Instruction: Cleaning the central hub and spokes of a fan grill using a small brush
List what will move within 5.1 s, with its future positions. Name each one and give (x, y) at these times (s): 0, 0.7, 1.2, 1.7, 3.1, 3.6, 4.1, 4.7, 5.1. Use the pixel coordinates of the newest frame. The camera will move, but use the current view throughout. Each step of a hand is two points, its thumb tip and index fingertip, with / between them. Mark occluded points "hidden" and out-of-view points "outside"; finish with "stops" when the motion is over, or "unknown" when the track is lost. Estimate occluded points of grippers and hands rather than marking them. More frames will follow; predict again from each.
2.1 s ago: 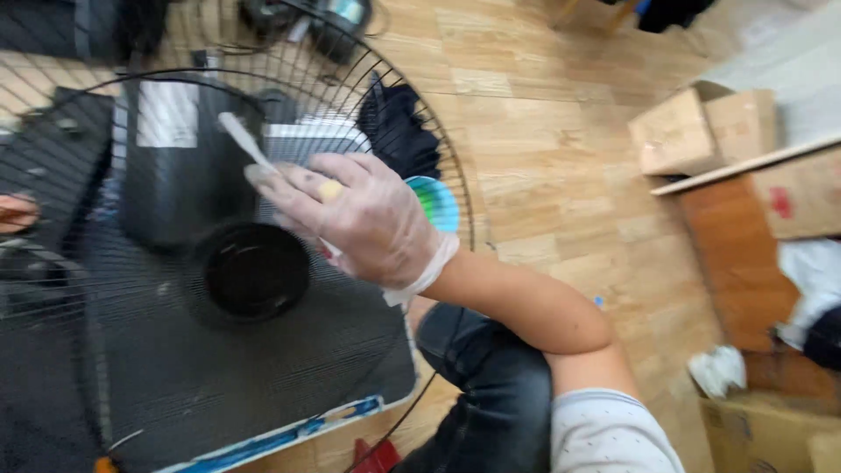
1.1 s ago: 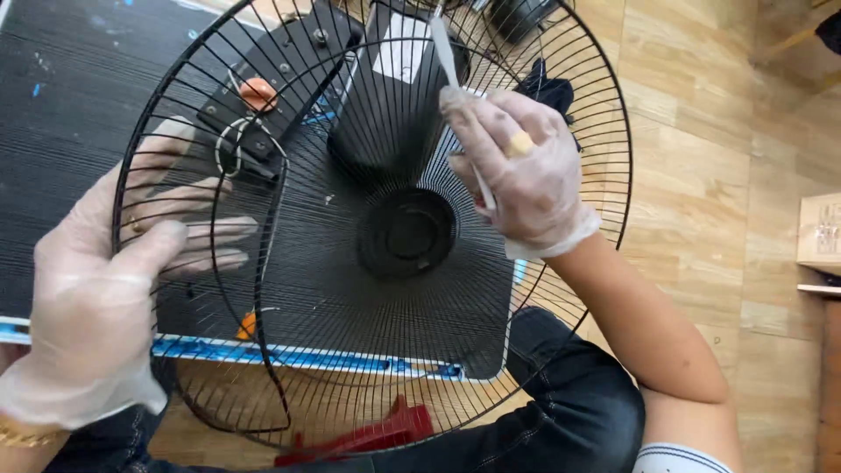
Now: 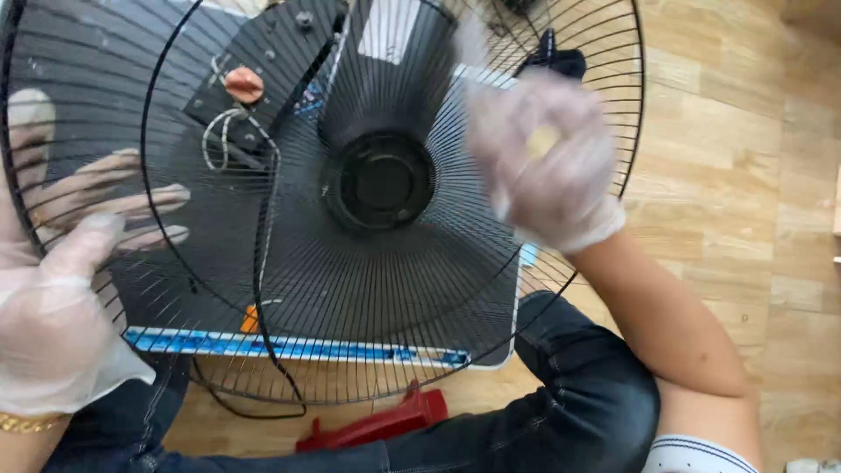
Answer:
white toothbrush: (477, 79) (536, 89) (447, 214) (555, 164) (518, 226) (475, 245) (450, 301) (369, 288) (369, 263)
left hand: (110, 207)/(47, 122) (115, 201)/(163, 181) (119, 212)/(143, 160) (124, 205)/(138, 158) unknown
right hand: (475, 140)/(470, 117) (545, 205)/(525, 215) (462, 234)/(447, 239) (572, 183)/(582, 175) (466, 236)/(501, 244) (438, 264)/(470, 270) (432, 309)/(440, 308) (377, 285)/(372, 270) (378, 251)/(377, 249)

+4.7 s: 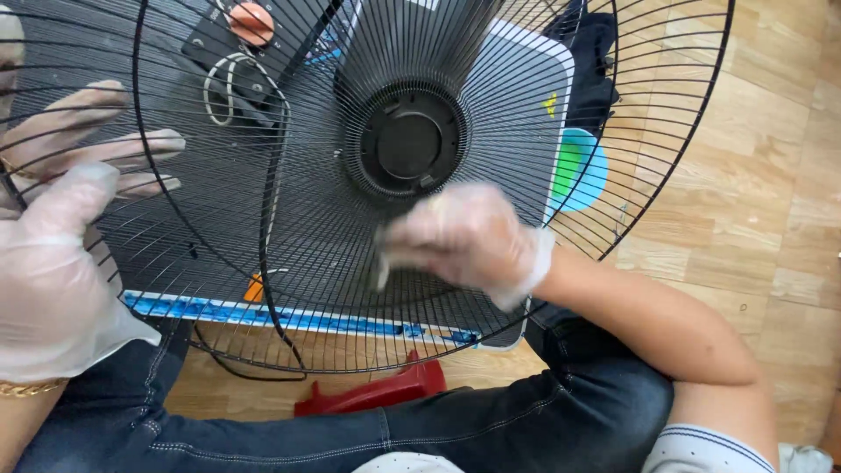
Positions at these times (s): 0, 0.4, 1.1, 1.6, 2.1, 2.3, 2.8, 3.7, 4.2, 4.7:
black wire fan grill: (409, 143) (409, 133) (411, 137) (417, 137) (425, 173) (427, 184) (446, 188) (451, 134) (442, 145) (442, 157)
white toothbrush: (385, 256) (387, 230) (398, 214) (442, 200) (403, 250) (417, 238) (437, 241) (455, 199) (478, 195) (426, 246)
left hand: (107, 160)/(112, 103) (114, 173)/(88, 98) (111, 163)/(34, 64) (115, 161)/(12, 30) (147, 192)/(111, 107) (138, 189)/(135, 162) (163, 139)/(166, 35) (186, 180)/(97, 56) (196, 227)/(158, 73) (224, 237)/(185, 83)
right hand: (394, 253)/(389, 237) (398, 217)/(397, 214) (410, 195)/(439, 184) (437, 204)/(438, 199) (405, 242)/(408, 235) (413, 217)/(421, 204) (443, 208)/(443, 226) (450, 190)/(453, 189) (475, 199)/(454, 192) (431, 252)/(405, 243)

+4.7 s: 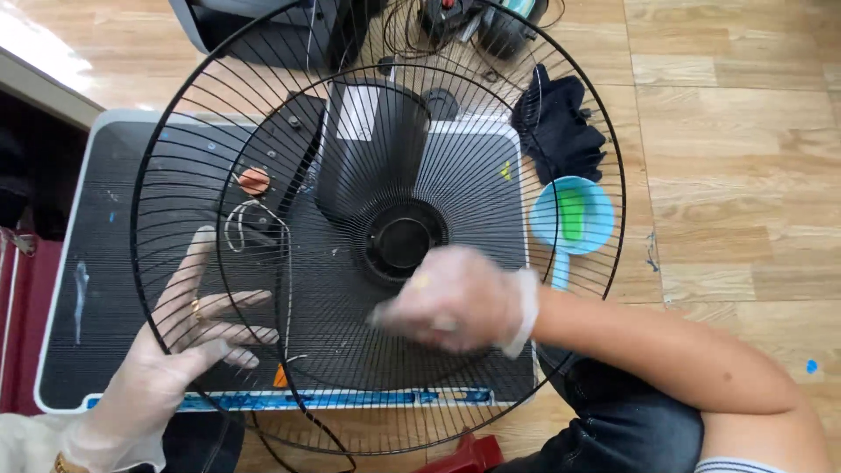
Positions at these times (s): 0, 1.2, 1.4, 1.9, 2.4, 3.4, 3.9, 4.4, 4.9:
black wire fan grill: (403, 242) (396, 249) (389, 249) (385, 193) (384, 198) (385, 196) (384, 195) (383, 197) (372, 231)
white toothbrush: (394, 317) (397, 335) (396, 271) (424, 262) (377, 337) (370, 317) (380, 300) (428, 217) (422, 244)
left hand: (239, 337)/(209, 237) (206, 302)/(213, 245) (202, 306)/(185, 229) (209, 314)/(128, 264) (214, 317)/(140, 262) (219, 316)/(153, 276) (220, 318)/(148, 271) (224, 319)/(144, 273) (183, 326)/(79, 224)
right hand: (400, 320)/(376, 317) (371, 347)/(410, 328) (402, 270)/(414, 282) (400, 267)/(423, 270) (358, 330)/(374, 323) (363, 307)/(383, 311) (386, 287)/(396, 288) (423, 212)/(434, 225) (401, 241)/(409, 241)

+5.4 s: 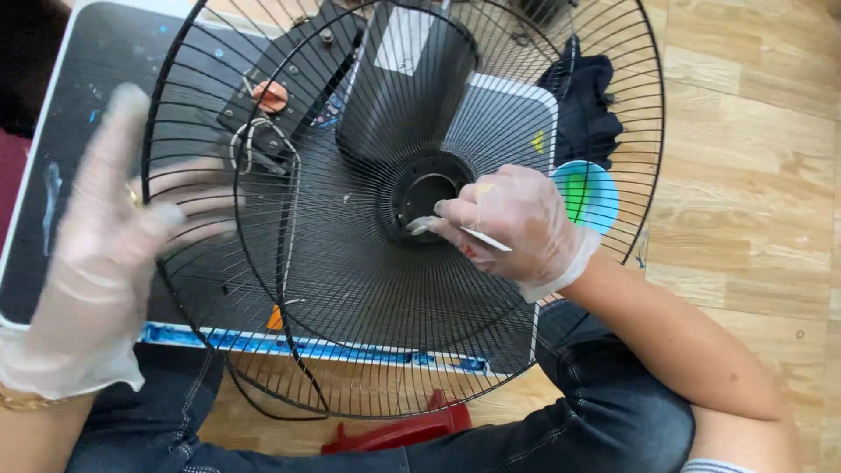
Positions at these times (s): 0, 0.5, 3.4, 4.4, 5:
black wire fan grill: (428, 197) (445, 170) (446, 217) (420, 132) (418, 132)
white toothbrush: (457, 230) (389, 292) (438, 271) (444, 206) (431, 256)
left hand: (183, 209)/(144, 95) (265, 257)/(214, 174) (261, 279)/(230, 229) (215, 235)/(125, 153) (209, 241)/(125, 165)
right hand: (429, 221)/(446, 211) (374, 294)/(401, 286) (417, 290)/(416, 275) (449, 207)/(430, 197) (433, 272)/(417, 256)

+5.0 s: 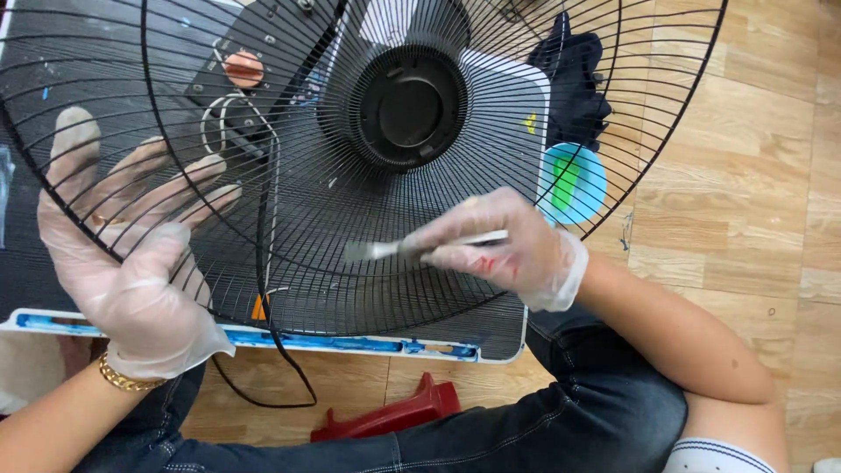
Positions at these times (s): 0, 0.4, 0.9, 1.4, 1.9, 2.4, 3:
white toothbrush: (424, 243) (419, 184) (460, 162) (412, 245) (451, 168) (411, 240) (483, 176)
left hand: (182, 230)/(79, 145) (187, 232)/(84, 157) (182, 230)/(78, 150) (179, 232)/(78, 149) (187, 237)/(86, 141) (187, 235)/(98, 143) (189, 230)/(102, 143)
right hand: (427, 261)/(410, 244) (435, 182)/(427, 183) (463, 169)/(478, 192) (418, 227)/(440, 244) (469, 172)/(464, 184) (419, 238)/(426, 232) (499, 175)/(491, 181)

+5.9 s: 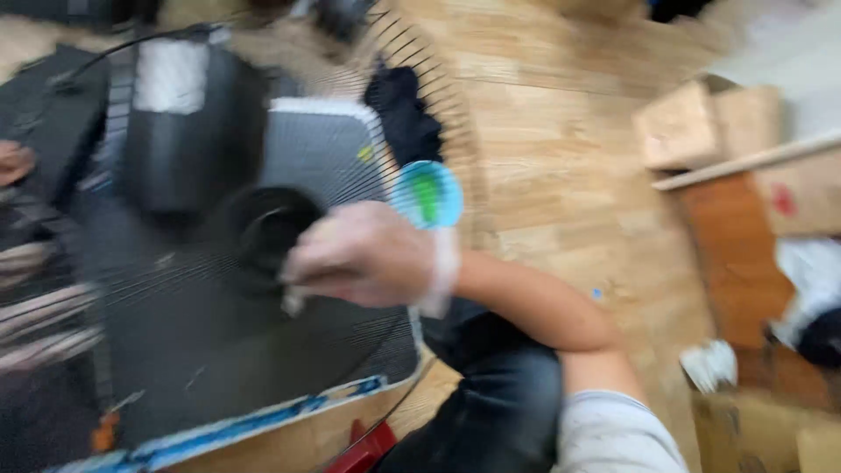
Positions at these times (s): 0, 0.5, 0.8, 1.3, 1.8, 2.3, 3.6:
black wire fan grill: (276, 240) (246, 221) (245, 217) (250, 217) (262, 215) (265, 211) (258, 215)
white toothbrush: (297, 286) (316, 250) (271, 292) (313, 268) (290, 321) (305, 248) (231, 347)
left hand: (63, 216)/(28, 92) outside outside outside outside outside outside
right hand: (293, 290)/(297, 285) (317, 248)/(314, 244) (284, 291)/(275, 291) (305, 282)/(315, 282) (285, 313)/(297, 309) (297, 249)/(305, 260) (226, 353)/(222, 335)

